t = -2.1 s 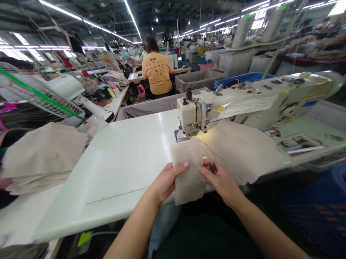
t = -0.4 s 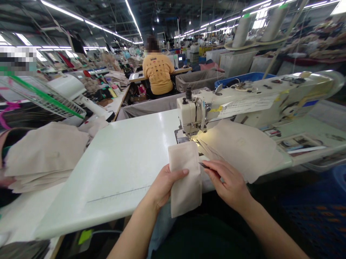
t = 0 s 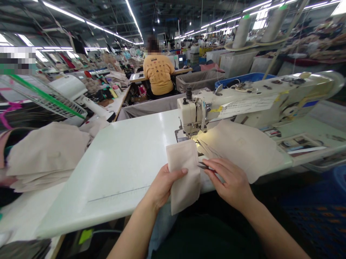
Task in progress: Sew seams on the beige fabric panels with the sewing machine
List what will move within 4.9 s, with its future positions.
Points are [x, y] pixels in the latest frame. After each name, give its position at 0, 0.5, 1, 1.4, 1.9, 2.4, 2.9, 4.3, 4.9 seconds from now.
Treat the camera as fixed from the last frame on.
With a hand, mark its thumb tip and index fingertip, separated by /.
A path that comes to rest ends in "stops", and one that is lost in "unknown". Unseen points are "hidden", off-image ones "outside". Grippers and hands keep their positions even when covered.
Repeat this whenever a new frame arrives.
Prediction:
thread snips: [207, 167] [206, 169] [202, 171] [206, 168] [207, 166] [206, 167] [218, 172] [210, 172] [231, 169]
left hand: [191, 171]/[189, 166] [194, 173]/[191, 165] [197, 173]/[192, 166] [195, 173]/[190, 164] [196, 173]/[191, 164] [196, 174]/[191, 165] [195, 170]/[189, 164] [199, 172]/[193, 167] [193, 168]/[187, 166]
right hand: [208, 170]/[201, 163] [208, 173]/[199, 166] [207, 176]/[197, 168] [208, 172]/[202, 164] [208, 170]/[202, 163] [209, 171]/[203, 164] [205, 171]/[205, 166] [206, 173]/[204, 170] [218, 164]/[218, 162]

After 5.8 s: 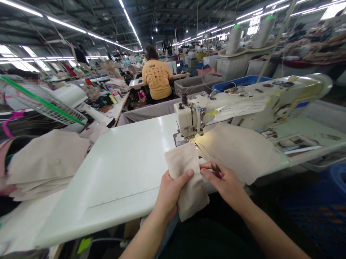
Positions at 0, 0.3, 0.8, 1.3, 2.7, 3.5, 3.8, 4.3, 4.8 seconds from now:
folded beige fabric panel: [188, 181] [186, 178] [190, 189] [189, 189] [186, 188] [188, 183] [187, 175] [187, 173] [189, 173]
thread snips: [216, 170] [214, 170] [211, 171] [211, 173] [227, 162] [203, 184] [200, 180] [200, 177] [197, 171]
left hand: [195, 171]/[189, 167] [196, 174]/[188, 169] [197, 176]/[196, 170] [194, 174]/[194, 168] [189, 173]/[188, 170] [191, 171]/[195, 161] [192, 165]/[189, 152] [189, 159]/[189, 150] [187, 155]/[184, 147]
right hand: [202, 169]/[200, 172] [200, 172]/[200, 177] [196, 175]/[201, 181] [196, 176]/[196, 179] [216, 159]/[218, 167] [208, 181]/[192, 179] [203, 177]/[193, 173] [202, 175]/[194, 173] [199, 168]/[192, 168]

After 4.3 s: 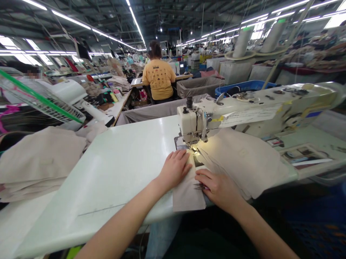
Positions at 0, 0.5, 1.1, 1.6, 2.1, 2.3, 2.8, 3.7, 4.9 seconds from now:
folded beige fabric panel: [188, 181] [190, 180] [190, 173] [190, 173] [190, 171] [190, 172] [190, 171] [189, 166] [188, 166]
thread snips: [202, 186] [198, 179] [200, 177] [200, 178] [200, 178] [200, 177] [199, 176] [198, 170] [199, 176]
left hand: [190, 165]/[191, 155] [188, 161]/[185, 151] [192, 159]/[190, 149] [193, 159]/[191, 151] [193, 158]/[191, 152] [193, 158]/[191, 151] [190, 161]/[190, 158] [189, 158]/[189, 151] [189, 159]/[190, 152]
right hand: [204, 183]/[195, 181] [200, 176]/[193, 175] [203, 174]/[196, 173] [203, 175]/[195, 173] [204, 174]/[195, 173] [203, 174]/[195, 173] [202, 173]/[194, 172] [200, 168]/[192, 166] [207, 173]/[195, 170]

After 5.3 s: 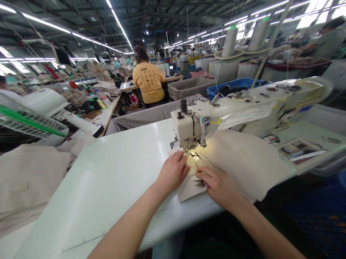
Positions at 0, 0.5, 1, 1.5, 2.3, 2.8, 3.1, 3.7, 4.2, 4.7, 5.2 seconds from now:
folded beige fabric panel: [189, 175] [186, 178] [176, 168] [163, 118] hidden hidden hidden hidden hidden hidden hidden
beige fabric panel: [241, 158] [241, 158] [241, 158] [241, 158] [249, 157] [250, 159] [248, 164] [194, 196] [180, 215] [181, 208] [178, 186]
thread snips: [201, 183] [200, 188] [228, 169] [236, 165] [232, 164] [250, 160] [223, 198] [231, 202] [218, 184] [224, 232] [222, 176]
left hand: [188, 166]/[189, 158] [185, 169]/[186, 160] [187, 190]/[184, 171] [198, 176]/[199, 180] [214, 168]/[217, 160] [225, 173]/[220, 165] [215, 171]/[215, 173] [164, 190]/[167, 184] [156, 187]/[160, 182] [150, 247]/[171, 220] [156, 186]/[155, 192]
right hand: [210, 181]/[195, 178] [207, 184]/[194, 181] [223, 169]/[219, 164] [228, 162]/[229, 168] [225, 162]/[227, 167] [240, 155]/[238, 158] [220, 193]/[217, 196] [225, 197]/[213, 194] [207, 183]/[200, 180] [226, 220]/[203, 214] [204, 178]/[209, 171]

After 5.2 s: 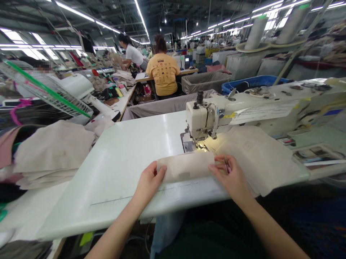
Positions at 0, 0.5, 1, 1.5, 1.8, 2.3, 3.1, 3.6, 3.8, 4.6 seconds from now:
beige fabric panel: [186, 168] [184, 173] [185, 176] [185, 176] [186, 177] [185, 175] [183, 175] [184, 174] [184, 166] [189, 148]
thread snips: [227, 167] [217, 174] [218, 177] [219, 177] [219, 177] [218, 175] [218, 173] [210, 177] [208, 174] [202, 169]
left hand: [165, 167]/[163, 172] [163, 174]/[159, 186] [162, 175]/[161, 174] [162, 178]/[167, 178] [161, 177]/[166, 178] [161, 176]/[166, 178] [162, 173]/[164, 175] [162, 174]/[165, 174] [169, 161]/[168, 163] [193, 141]/[194, 136]
right hand: [209, 166]/[215, 161] [206, 171]/[206, 170] [206, 173]/[206, 174] [207, 174]/[207, 175] [207, 176]/[207, 175] [206, 172]/[206, 173] [207, 168]/[207, 175] [211, 174]/[205, 172] [206, 173]/[204, 168] [204, 168]/[199, 164]

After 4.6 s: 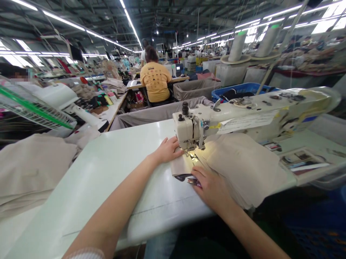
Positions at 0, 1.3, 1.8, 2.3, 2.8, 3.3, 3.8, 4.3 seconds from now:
beige fabric panel: [180, 160] [177, 150] [173, 146] [173, 145] [173, 142] [170, 176] [170, 177] [170, 162]
thread snips: [194, 182] [192, 173] [191, 169] [192, 170] [191, 170] [200, 174] [196, 182] [191, 169]
left hand: [184, 151]/[185, 146] [187, 172]/[191, 171] [184, 164]/[189, 160] [184, 164]/[189, 159] [184, 164]/[189, 159] [192, 186]/[194, 177] [190, 188]/[194, 176] [187, 171]/[188, 166]
right hand: [195, 181]/[191, 177] [195, 173]/[188, 168] [193, 170]/[187, 164] [194, 170]/[188, 165] [193, 170]/[187, 166] [201, 176]/[193, 171] [202, 183]/[192, 178] [194, 171]/[187, 167]

